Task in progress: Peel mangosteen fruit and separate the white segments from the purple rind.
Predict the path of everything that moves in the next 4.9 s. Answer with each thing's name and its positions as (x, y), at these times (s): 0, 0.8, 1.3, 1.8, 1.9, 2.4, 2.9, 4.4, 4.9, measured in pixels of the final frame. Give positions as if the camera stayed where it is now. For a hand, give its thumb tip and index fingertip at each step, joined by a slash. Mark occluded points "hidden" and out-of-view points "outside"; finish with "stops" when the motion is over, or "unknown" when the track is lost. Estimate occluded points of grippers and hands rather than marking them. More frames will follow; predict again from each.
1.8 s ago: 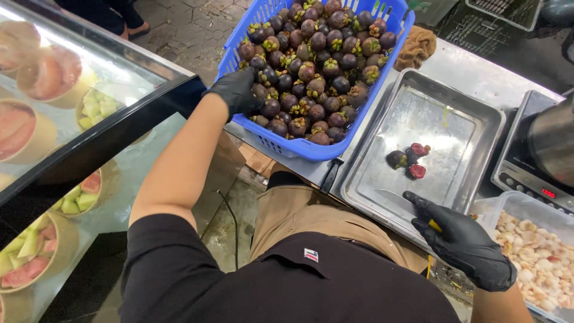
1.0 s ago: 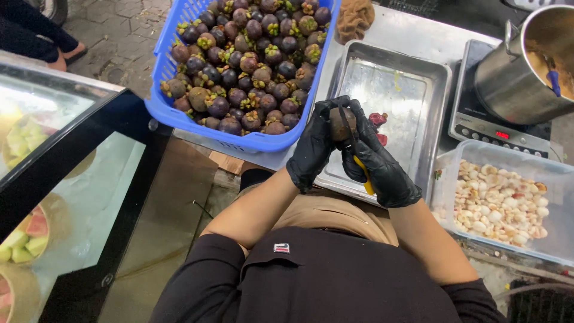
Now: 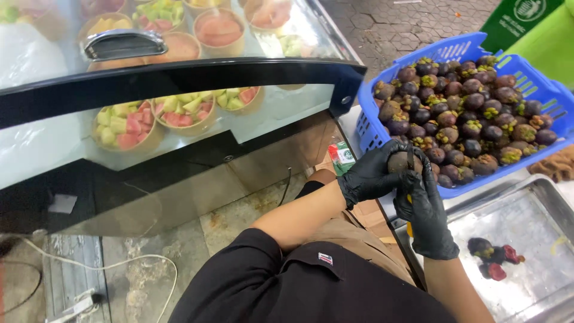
yellow-handled knife: (410, 179) (512, 284) outside outside outside outside outside outside outside
brownish mangosteen: (404, 164) (507, 232) outside outside outside outside outside hidden hidden
left hand: (414, 177)/(410, 151) (537, 210)/(544, 234) outside outside outside outside outside outside unknown
right hand: (416, 181)/(416, 158) (534, 282)/(510, 274) outside outside outside outside outside outside outside

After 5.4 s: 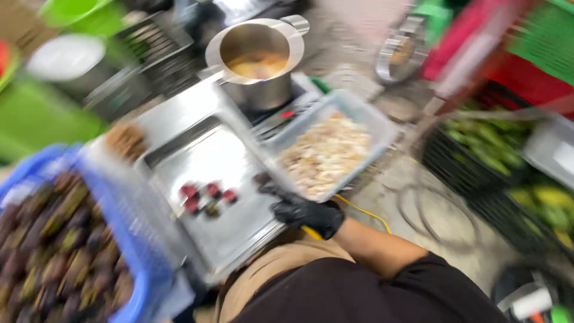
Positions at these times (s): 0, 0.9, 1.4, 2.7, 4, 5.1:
yellow-handled knife: (296, 221) (285, 202) (279, 215) (228, 228) (238, 210) (285, 196)
large brown mangosteen: hidden outside outside (207, 217) (210, 212) (239, 187)
white mangosteen flesh: hidden hidden hidden hidden (213, 207) (252, 180)
right hand: (276, 210)/(261, 190) (277, 202)/(265, 191) (267, 210)/(254, 198) (219, 229)/(202, 204) (234, 199)/(219, 208) (280, 183)/(264, 195)

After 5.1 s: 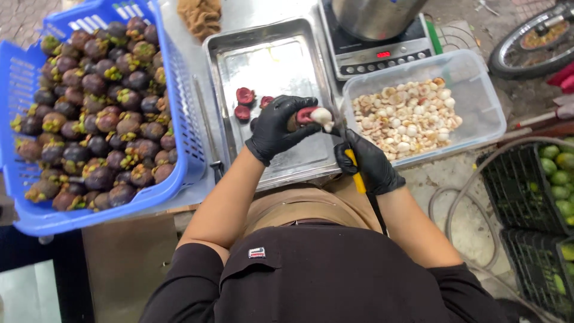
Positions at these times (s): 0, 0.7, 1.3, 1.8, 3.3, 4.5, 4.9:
yellow-handled knife: (347, 148) (353, 175) (368, 182) (379, 188) (400, 125) (398, 152) (404, 165)
large brown mangosteen: (305, 117) (290, 119) (285, 125) (289, 130) (346, 108) hidden hidden
left hand: (318, 130)/(314, 102) (296, 111)/(295, 119) (289, 123)/(290, 113) (292, 126)/(292, 118) (343, 113)/(349, 92) (329, 123)/(325, 118) (327, 128)/(326, 115)
right hand: (349, 132)/(325, 137) (356, 178)/(356, 173) (339, 185)/(349, 179) (339, 174)/(350, 168) (412, 134)/(412, 127) (404, 161)/(395, 160) (405, 178)/(397, 169)

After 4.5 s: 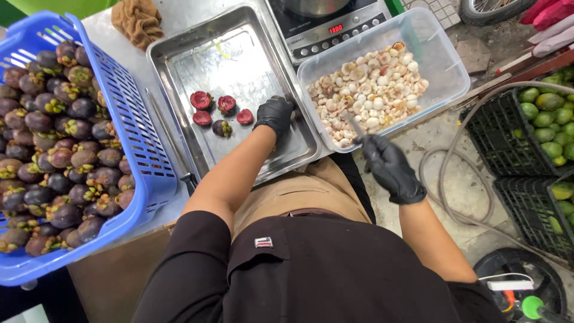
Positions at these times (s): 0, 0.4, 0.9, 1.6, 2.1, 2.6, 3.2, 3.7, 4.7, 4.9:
yellow-handled knife: (359, 133) (368, 145) (361, 131) (353, 128) (364, 124) (376, 120) (378, 136) (380, 137) (268, 134) (273, 148)
large brown mangosteen: hidden hidden (323, 94) (336, 107) (355, 104) (357, 94) (351, 94) (288, 100) (194, 110) (194, 110)
left hand: (293, 113)/(289, 107) (287, 120)/(285, 107) (312, 91)/(325, 62) (326, 110)/(338, 73) (345, 104)/(354, 75) (343, 92)/(345, 66) (338, 93)/(337, 67) (281, 151)/(282, 133) (66, 167)/(17, 154) (102, 187)/(66, 172)
right hand: (365, 141)/(358, 142) (370, 157)/(363, 149) (368, 149)/(368, 116) (370, 149)/(348, 121) (368, 144)/(355, 118) (375, 133)/(368, 109) (379, 127)/(372, 107) (380, 131)/(378, 107) (260, 132)/(258, 118) (268, 148)/(267, 139)

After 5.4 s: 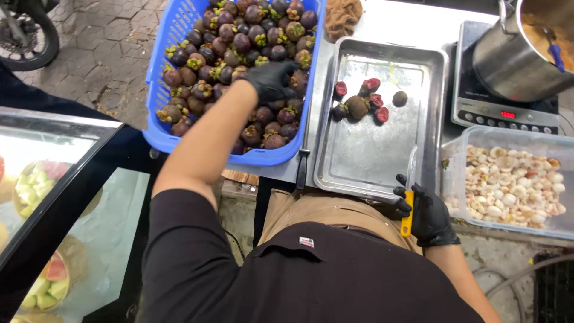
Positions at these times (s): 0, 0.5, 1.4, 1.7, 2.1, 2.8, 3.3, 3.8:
yellow-handled knife: (410, 190) (396, 188) (391, 144) (388, 141) (393, 145) (402, 152) (406, 126) (494, 179)
brown mangosteen with green cap: (298, 81) (335, 108) (385, 135) (386, 132) (384, 127) (379, 133) (364, 114) (487, 133)
left hand: (290, 93)/(295, 68) (328, 95)/(347, 85) (401, 144)/(397, 123) (399, 139)/(394, 121) (396, 128)/(394, 121) (379, 126)/(386, 119) (346, 98)/(368, 103) (478, 111)/(488, 121)
right hand: (416, 186)/(398, 179) (403, 172)/(385, 152) (394, 158)/(399, 130) (391, 154)/(396, 128) (385, 149)/(394, 124) (410, 148)/(395, 129) (411, 116)/(405, 135) (488, 192)/(501, 179)

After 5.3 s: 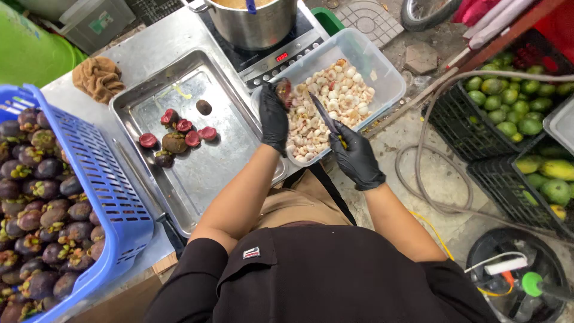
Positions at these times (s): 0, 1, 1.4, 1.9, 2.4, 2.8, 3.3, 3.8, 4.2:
yellow-handled knife: (329, 121) (315, 155) (280, 157) (164, 216) (156, 219) (155, 198) (167, 196) (201, 168) (228, 158)
brown mangosteen with green cap: (283, 92) (175, 94) stops
reddish-brown mangosteen: hidden hidden hidden (62, 219) (118, 215) (138, 204) (153, 200) (156, 183) (170, 174)
left hand: (263, 89)/(276, 82) (36, 117)/(24, 115) outside (87, 229)/(51, 201) (166, 223)/(79, 195) (162, 202)/(123, 187) (166, 203)/(139, 183) (141, 183)/(157, 169) (136, 169)/(170, 159)
right hand: (330, 137)/(330, 123) (314, 166)/(312, 141) (281, 170)/(276, 153) (163, 220)/(144, 206) (142, 223)/(127, 191) (166, 210)/(149, 185) (174, 200)/(157, 178) (191, 146)/(195, 168) (213, 135)/(205, 139)

